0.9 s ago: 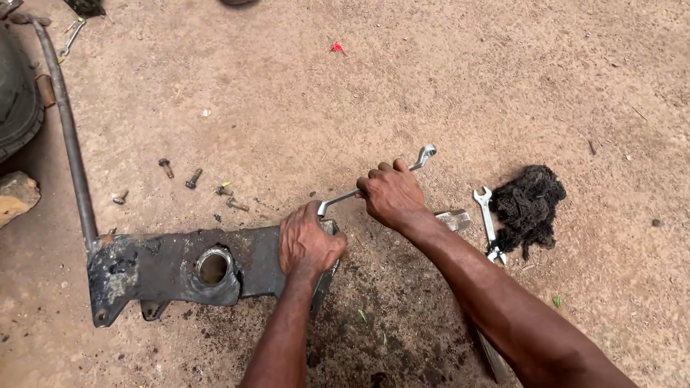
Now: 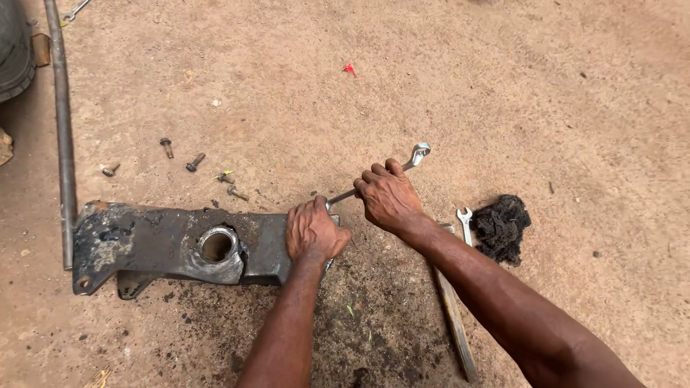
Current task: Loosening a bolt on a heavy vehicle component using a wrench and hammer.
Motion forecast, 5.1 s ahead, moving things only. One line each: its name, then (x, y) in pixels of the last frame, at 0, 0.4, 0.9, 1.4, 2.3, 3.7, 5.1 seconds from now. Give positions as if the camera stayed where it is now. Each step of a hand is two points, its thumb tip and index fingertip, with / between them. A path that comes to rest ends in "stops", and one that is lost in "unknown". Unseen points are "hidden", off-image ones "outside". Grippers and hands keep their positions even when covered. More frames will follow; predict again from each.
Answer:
long ring wrench: (373, 182) (374, 179) (393, 185) (371, 193) (379, 195) (376, 205) (362, 210)
wooden-handled hammer: (451, 300) (442, 287) (458, 296) (373, 244) (450, 112) (540, 162) (429, 288)
left hand: (339, 234)/(319, 206) (334, 230)/(320, 208) (358, 236)/(340, 211) (339, 244)/(324, 223) (344, 229)/(326, 203) (335, 231)/(324, 217) (322, 233)/(309, 205)
right hand: (361, 190)/(365, 189) (435, 298)/(458, 297) (453, 286)/(454, 303) (389, 197)/(402, 231) (527, 83)/(483, 136) (513, 201)/(481, 199) (421, 259)/(432, 257)

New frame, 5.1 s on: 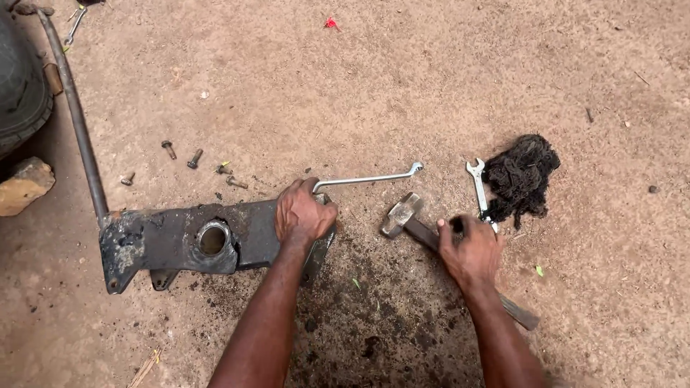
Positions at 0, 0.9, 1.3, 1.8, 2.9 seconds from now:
long ring wrench: (367, 179) (362, 163) (372, 165) (376, 162) (382, 173)
wooden-handled hammer: (447, 250) (391, 233) (391, 233) (462, 265) (438, 215)
left hand: (328, 208)/(314, 181) (323, 207)/(311, 190) (327, 208)/(315, 191) (331, 208)/(320, 192) (341, 186)/(335, 185)
right hand: (437, 221)/(450, 217) (344, 170)/(354, 179) (400, 183)/(408, 166) (444, 258)/(467, 257) (451, 196)/(446, 218)

